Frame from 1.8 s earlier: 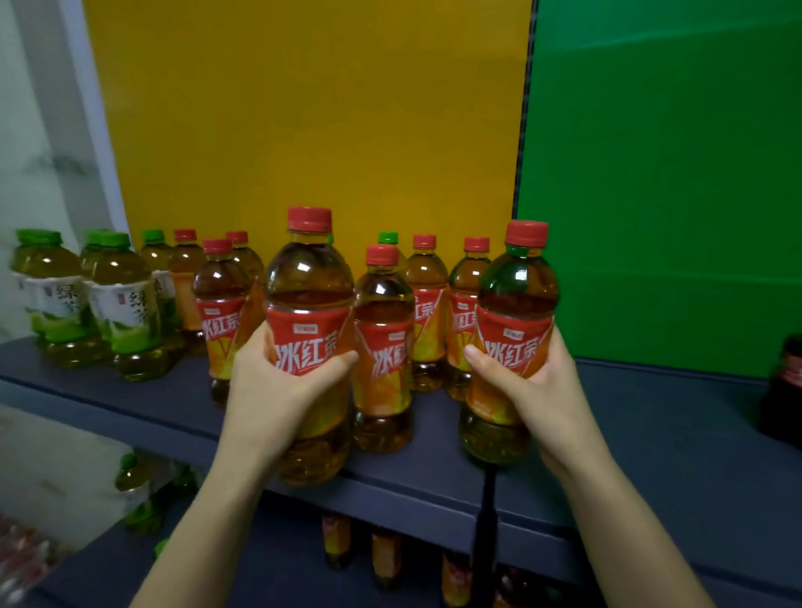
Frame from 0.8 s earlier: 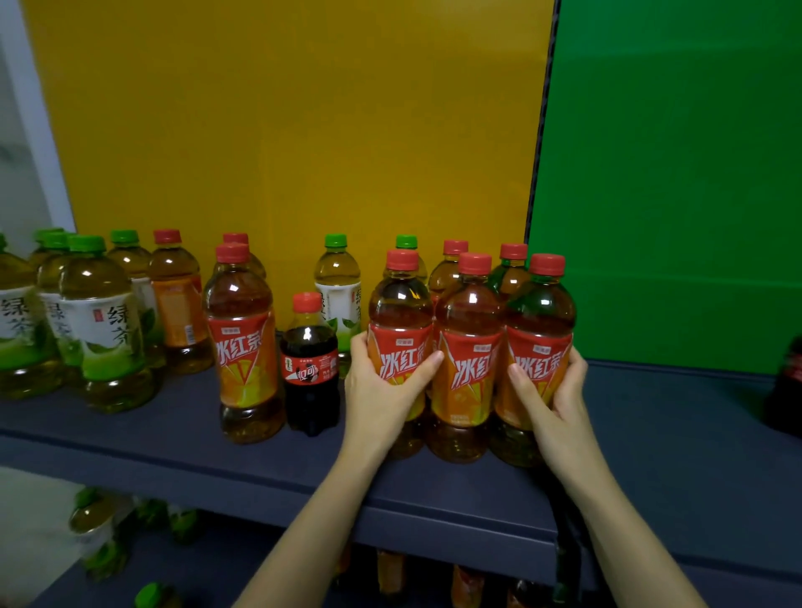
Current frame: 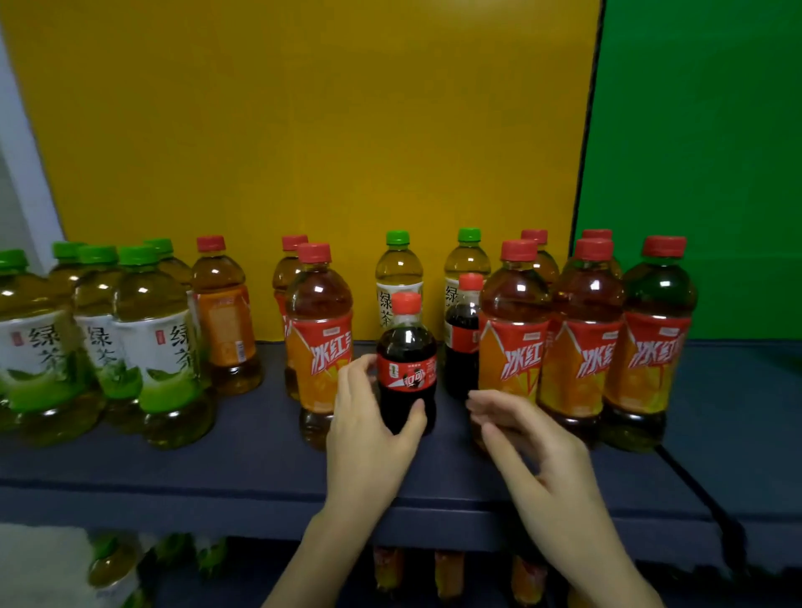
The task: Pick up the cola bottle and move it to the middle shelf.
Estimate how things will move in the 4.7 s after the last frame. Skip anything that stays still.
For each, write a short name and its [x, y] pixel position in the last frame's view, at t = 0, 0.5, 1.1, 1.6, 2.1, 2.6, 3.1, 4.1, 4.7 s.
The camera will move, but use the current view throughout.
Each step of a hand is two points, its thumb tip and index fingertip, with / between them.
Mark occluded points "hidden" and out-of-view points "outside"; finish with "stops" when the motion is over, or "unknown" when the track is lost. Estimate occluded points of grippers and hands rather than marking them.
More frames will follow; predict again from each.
small cola bottle: [406, 366] [389, 364] [377, 367] [361, 392] [388, 431] outside outside outside outside
small cola bottle: [466, 336] [466, 336] [458, 337] [423, 365] [530, 445] outside outside outside outside
left hand: [423, 398]/[387, 353] [422, 392]/[381, 347] [412, 399]/[371, 350] [407, 420]/[365, 364] [456, 447]/[416, 389] outside outside outside outside
right hand: [480, 424]/[463, 394] [428, 356]/[467, 324] [420, 342]/[483, 328] [385, 388]/[418, 352] [473, 459]/[517, 394] outside outside outside outside

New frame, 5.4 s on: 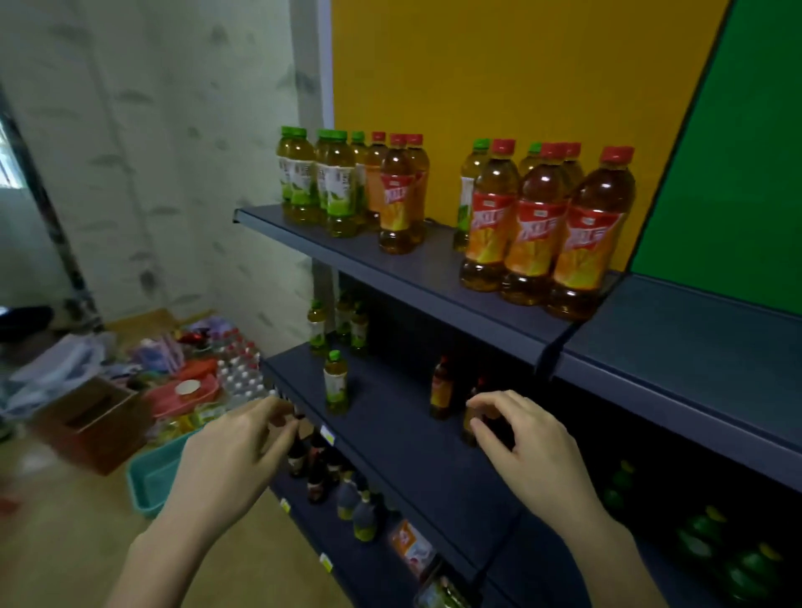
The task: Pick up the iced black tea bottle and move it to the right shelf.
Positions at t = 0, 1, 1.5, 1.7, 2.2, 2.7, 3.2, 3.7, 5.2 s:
green tea bottle, green cap: [472, 194] [472, 194] [472, 194] [472, 194] [476, 198] [454, 201] [417, 201] [334, 187] [298, 173]
green tea bottle, green cap: [460, 181] [460, 181] [460, 181] [460, 181] [497, 193] [478, 197] [448, 202] [365, 183] [314, 180]
left hand: [299, 428]/[293, 414] [328, 251]/[329, 252] [432, 221]/[432, 195] [459, 208]/[442, 183] [486, 202]/[474, 191] [463, 206]/[455, 193] [426, 203]/[429, 191] [348, 190]/[350, 170] [312, 175]/[310, 171]
right hand: [472, 415]/[463, 400] [406, 248]/[410, 230] [448, 211]/[473, 188] [467, 203]/[505, 189] [495, 209]/[545, 209] [473, 214]/[504, 214] [438, 211]/[477, 209] [360, 193]/[405, 190] [303, 185]/[334, 174]

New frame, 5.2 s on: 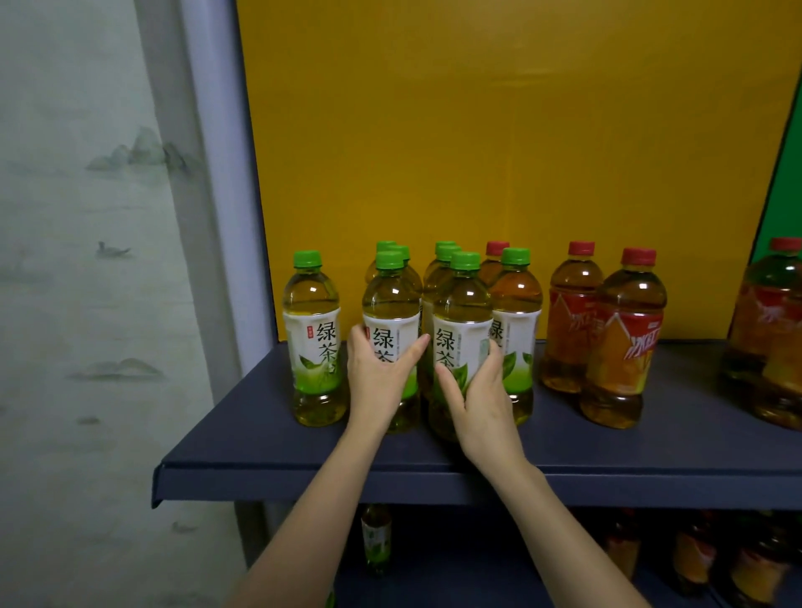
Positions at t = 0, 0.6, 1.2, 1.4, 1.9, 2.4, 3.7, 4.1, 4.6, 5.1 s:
green tea bottle, green cap: [391, 340] [396, 334] [394, 333] [393, 335] [335, 324] [335, 313] [336, 295] stops
green tea bottle, green cap: [461, 347] [464, 339] [464, 339] [464, 339] [464, 339] [464, 339] [467, 339] [461, 343] [350, 328] [329, 332]
green tea bottle, green cap: [315, 338] [315, 338] [318, 337] [302, 337] [276, 322] [288, 314] [283, 281] stops
green tea bottle, green cap: [397, 347] [397, 347] [397, 347] [397, 347] [397, 347] [397, 347] [394, 317] [368, 330] [265, 334] [263, 333]
left hand: [428, 338]/[385, 327] [358, 357]/[341, 336] [348, 369]/[315, 326] [325, 373]/[299, 326] [293, 356]/[279, 318] [306, 345]/[291, 317] [426, 322]/[387, 309] [389, 337]/[368, 300] [282, 353]/[281, 313] [284, 377]/[273, 326]
right hand: [436, 364]/[488, 327] [451, 368]/[462, 330] [359, 367]/[419, 321] [362, 366]/[414, 323] [309, 355]/[348, 310] [312, 344]/[346, 307] [420, 365]/[491, 327] [416, 365]/[479, 328] [312, 354]/[368, 308] [297, 370]/[344, 320]

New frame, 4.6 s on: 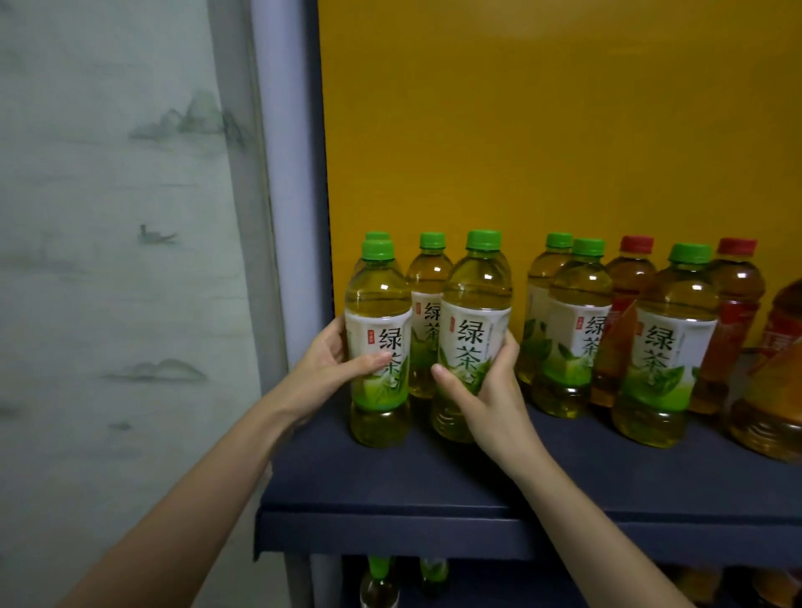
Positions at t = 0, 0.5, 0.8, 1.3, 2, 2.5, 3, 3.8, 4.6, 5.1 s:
green tea bottle, green cap: [471, 337] [440, 341] [428, 338] stops
green tea bottle, green cap: [378, 343] [369, 341] [364, 340] stops
green tea bottle, green cap: [483, 296] [483, 296] [483, 296] [483, 296] [483, 296] [482, 306] [485, 313] [484, 313] [483, 312] [491, 313]
green tea bottle, green cap: [576, 328] [576, 328] [576, 328] [576, 328] [576, 328] [582, 326] [548, 330] [551, 320] [536, 313] [561, 314]
left hand: [397, 367]/[386, 317] [403, 398]/[371, 332] [389, 396]/[367, 341] [371, 376]/[328, 320] [524, 354]/[485, 309] [502, 333]/[463, 317] [499, 347]/[473, 328] [506, 345]/[463, 327] [502, 342]/[461, 325] [558, 347]/[555, 319]
right hand: [430, 368]/[489, 312] [408, 387]/[453, 326] [407, 392]/[429, 341] [445, 382]/[470, 336] [556, 375]/[595, 327] [553, 363]/[593, 318] [518, 362]/[540, 323] [521, 347]/[544, 314] [512, 339]/[539, 312] [580, 366]/[581, 318]

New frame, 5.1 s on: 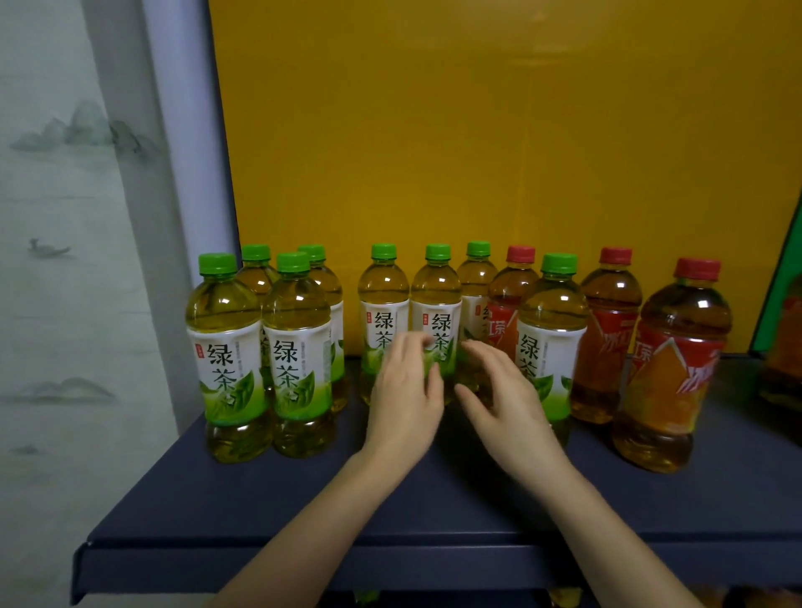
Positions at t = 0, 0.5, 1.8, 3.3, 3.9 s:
green tea bottle, green cap: [476, 307] [476, 307] [486, 312] [448, 190] [390, 344]
green tea bottle, green cap: [550, 350] [550, 350] [563, 358] [563, 341] [460, 347]
left hand: [435, 362]/[435, 333] [491, 362]/[494, 344] [512, 286]/[471, 253] [505, 122]/[424, 97] [434, 303]/[371, 253]
right hand: [452, 381]/[456, 332] [524, 403]/[598, 339] [535, 399]/[580, 351] [527, 346]/[561, 315] [440, 362]/[457, 316]

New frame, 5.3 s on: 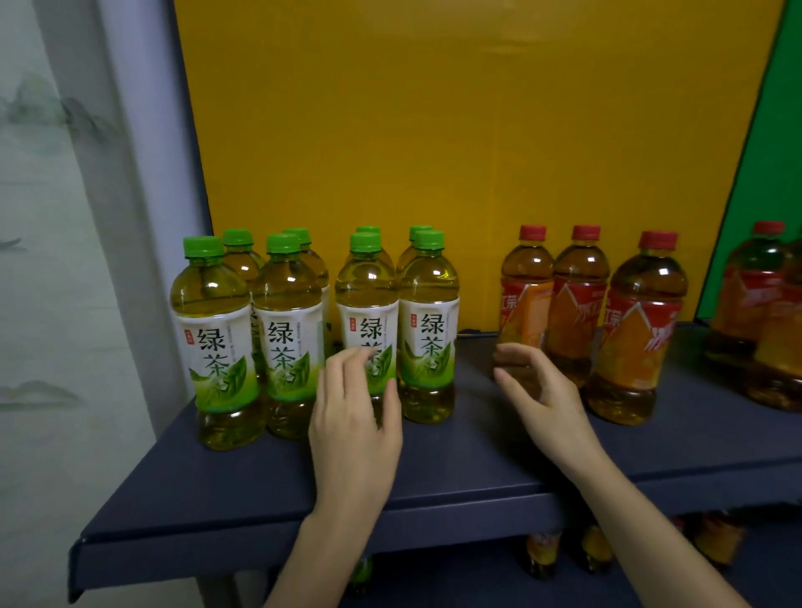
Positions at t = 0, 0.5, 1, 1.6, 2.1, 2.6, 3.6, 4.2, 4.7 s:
iced black tea bottle, red cap: [781, 341] [781, 341] [781, 341] [781, 341] [781, 341] [781, 341] [781, 341] [746, 321] [626, 312]
iced black tea bottle, red cap: [639, 328] [639, 328] [639, 328] [639, 328] [639, 328] [639, 328] [617, 322] [590, 327] [491, 322]
iced black tea bottle, red cap: [526, 301] [526, 301] [523, 304] [542, 303] [544, 301] [544, 298] [614, 296] stops
left hand: [392, 377]/[376, 352] [559, 345]/[489, 295] [550, 327]/[497, 308] [568, 345]/[520, 318] [558, 345]/[528, 313] [555, 343]/[502, 303] [738, 359]/[685, 320] [706, 364]/[658, 317] [597, 355]/[553, 316]
right hand: [495, 369]/[493, 344] [557, 358]/[597, 310] [554, 333]/[582, 298] [566, 331]/[590, 296] [566, 333]/[592, 304] [573, 341]/[596, 303] [792, 359]/outside [732, 354]/[753, 312] [619, 347]/[632, 299]

